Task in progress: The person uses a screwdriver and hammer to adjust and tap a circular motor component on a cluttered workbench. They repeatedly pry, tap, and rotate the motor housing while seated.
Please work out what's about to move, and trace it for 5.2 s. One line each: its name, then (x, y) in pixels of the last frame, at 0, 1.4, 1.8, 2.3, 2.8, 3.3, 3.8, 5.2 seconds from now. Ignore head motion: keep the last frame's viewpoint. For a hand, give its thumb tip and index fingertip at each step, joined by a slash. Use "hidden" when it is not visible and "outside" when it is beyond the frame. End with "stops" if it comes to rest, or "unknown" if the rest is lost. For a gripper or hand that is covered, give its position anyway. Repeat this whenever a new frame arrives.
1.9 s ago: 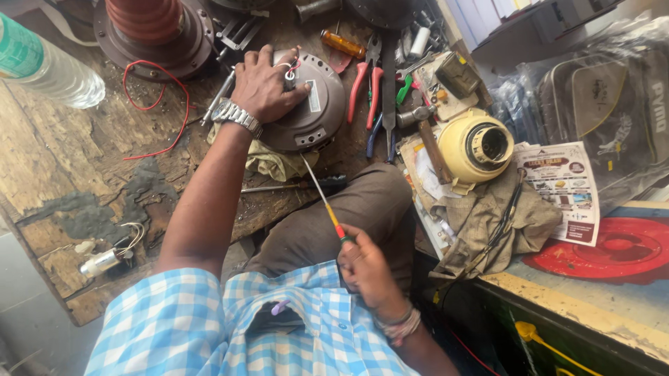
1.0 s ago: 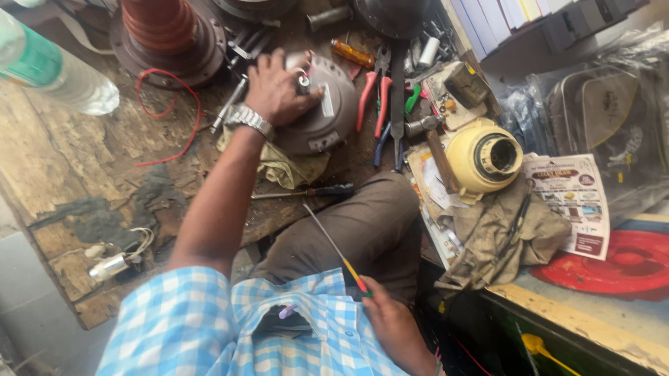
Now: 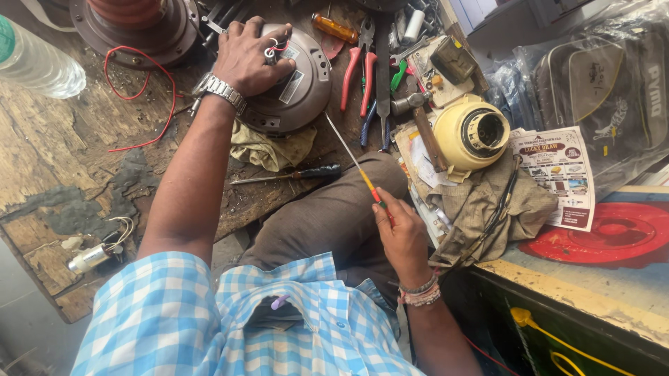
round brown fan motor: (282, 80) (287, 87) (285, 90) (286, 90) (285, 94) (284, 109) (295, 112) (295, 112)
red and yellow long screwdriver: (363, 173) (376, 90) (362, 53) (367, 62) stops
black-handled screwdriver: (290, 176) (290, 176) (290, 176) (290, 176) (290, 176) (290, 176) (289, 179) (354, 109)
steel punch rod: (201, 92) (201, 92) (201, 92) (201, 92) (201, 92) (208, 70) (206, 52) (373, 63)
left hand: (292, 66)/(287, 28) (303, 91)/(287, 27) (223, 94)/(217, 80) (247, 43)/(238, 71) (244, 59)/(250, 65) (218, 78)/(213, 81) (215, 57)/(201, 59) (351, 66)/(355, 47)
right hand: (375, 207)/(380, 189) (386, 132)/(391, 111) (366, 83)/(372, 69) (337, 92)/(328, 102) (333, 89)/(320, 92) (335, 100)/(341, 106) (318, 177)/(315, 173) (373, 121)/(382, 102)

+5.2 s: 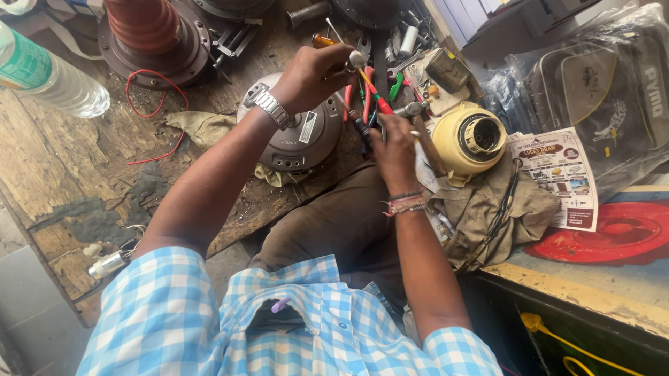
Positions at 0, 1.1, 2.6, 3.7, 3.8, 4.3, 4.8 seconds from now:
black-handled screwdriver: (355, 120) (343, 99) stops
wooden-handled hammer: (423, 134) (413, 155) (391, 142) (407, 123) (403, 118) (415, 110) (416, 122)
steel punch rod: (353, 66) (355, 97) (346, 66) (381, 112) (383, 109) (396, 96) (382, 121)
left hand: (351, 81)/(354, 63) (342, 105)/(360, 91) (338, 79)/(354, 58) (383, 116)/(370, 113) (380, 122)/(369, 118) (381, 130)/(401, 114) (304, 92)/(264, 48)
right hand: (375, 132)/(384, 114) (386, 161)/(400, 151) (393, 138)/(373, 144) (390, 124)/(393, 125) (388, 122)/(397, 116) (409, 114)/(415, 96) (334, 143)/(331, 128)

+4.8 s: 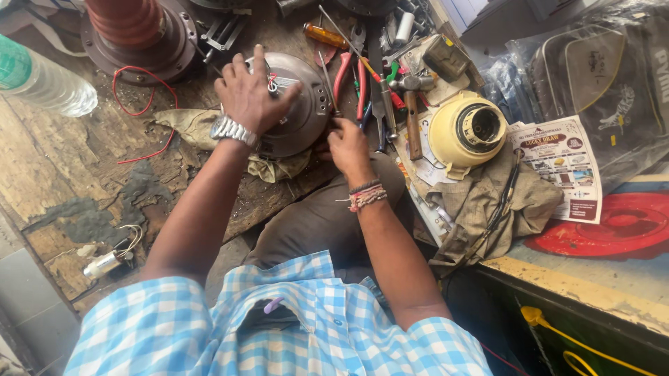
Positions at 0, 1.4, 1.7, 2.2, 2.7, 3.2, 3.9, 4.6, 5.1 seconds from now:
round brown fan motor: (282, 106) (279, 112) (274, 108) (264, 109) (240, 105) (230, 102) (231, 95) (237, 80) (235, 86)
left hand: (299, 84)/(255, 40) (286, 95)/(257, 53) (258, 100)/(233, 52) (247, 116)/(214, 97) (244, 62)/(231, 37) (260, 123)/(241, 46) (254, 136)/(236, 44) (250, 130)/(224, 40) (250, 129)/(217, 36)
right hand: (332, 136)/(328, 121) (308, 124)/(318, 108) (314, 122)/(325, 104) (317, 120)/(327, 98) (297, 136)/(287, 142) (310, 78)/(305, 76) (306, 77)/(304, 80) (310, 66)/(308, 59) (383, 117)/(394, 99)

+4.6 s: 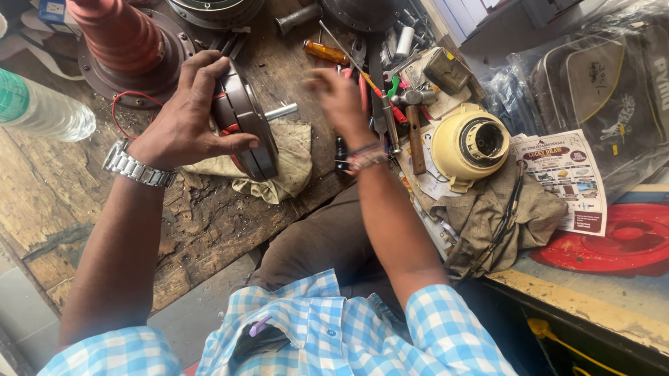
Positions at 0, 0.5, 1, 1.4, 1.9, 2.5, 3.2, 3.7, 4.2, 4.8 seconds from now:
round brown fan motor: (245, 121) (244, 119) (248, 118) (248, 117) (252, 122) (248, 123) (230, 127) (230, 129) (236, 133) (236, 134)
red and yellow long screwdriver: (368, 78) (368, 78) (385, 70) (380, 73) stops
wooden-handled hammer: (415, 127) (415, 127) (415, 127) (415, 121) (382, 123) (343, 124) (364, 116) (325, 127) (374, 105) (369, 111)
red-handled pliers: (356, 84) (356, 84) (348, 88) (340, 89) stops
left hand: (252, 149)/(224, 58) (252, 147)/(216, 55) (253, 146)/(226, 57) (255, 152)/(220, 51) (262, 166)/(221, 57) (255, 169)/(212, 59) (246, 171)/(191, 67) (247, 170)/(193, 67) (243, 179)/(198, 71) (247, 182)/(199, 68)
right hand: (309, 80)/(307, 72) (384, 127)/(394, 109) (359, 115)/(360, 100) (417, 134)/(426, 112) (383, 122)/(380, 120) (361, 119)/(356, 124) (366, 116)/(360, 113) (331, 131)/(327, 126) (382, 112)/(377, 116) (364, 106)/(354, 116)

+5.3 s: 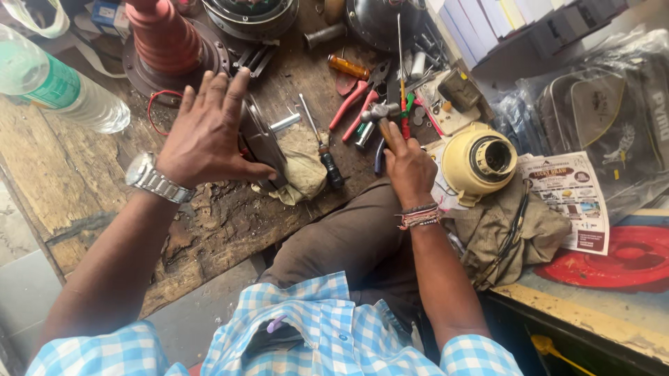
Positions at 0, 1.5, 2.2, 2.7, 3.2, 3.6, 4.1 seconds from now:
round brown fan motor: (258, 137) (293, 150) (287, 155) (283, 154) stops
wooden-handled hammer: (391, 136) (389, 129) (415, 162) (373, 165) (418, 154) (360, 164) (390, 147)
left hand: (270, 177)/(239, 65) (301, 197)/(280, 93) (286, 196)/(274, 91) (283, 199)/(264, 93) (288, 200)/(263, 93) (284, 201)/(267, 97) (286, 199)/(263, 84)
right hand: (385, 152)/(392, 121) (389, 140)/(394, 119) (419, 167)/(411, 154) (371, 177)/(364, 165) (423, 161)/(409, 166) (361, 173)/(358, 153) (387, 152)/(380, 158)

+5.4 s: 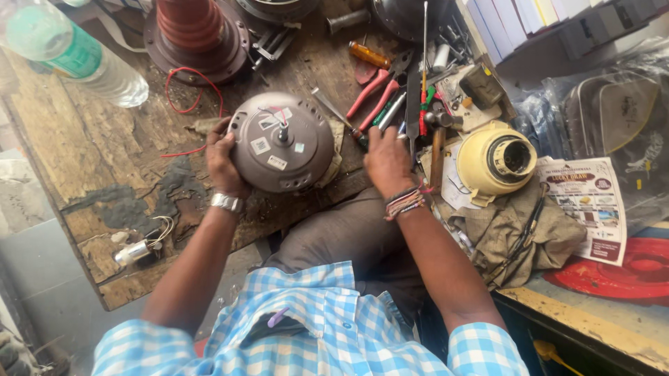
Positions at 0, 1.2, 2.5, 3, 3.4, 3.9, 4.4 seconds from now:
round brown fan motor: (281, 142) (302, 128) (306, 131) (299, 135) (310, 135) stops
wooden-handled hammer: (438, 148) (438, 148) (438, 148) (438, 148) (438, 148) (446, 140) (462, 123)
left hand: (229, 133)/(229, 113) (254, 104)/(255, 88) (261, 118)/(257, 98) (303, 162)/(273, 82) (315, 161)/(292, 65) (323, 163)/(305, 52) (310, 171)/(299, 61)
right hand: (367, 152)/(375, 133) (340, 151)/(355, 114) (350, 143)/(359, 117) (339, 143)/(321, 146) (353, 154)/(354, 141) (439, 153)/(453, 124) (444, 132)/(445, 119)

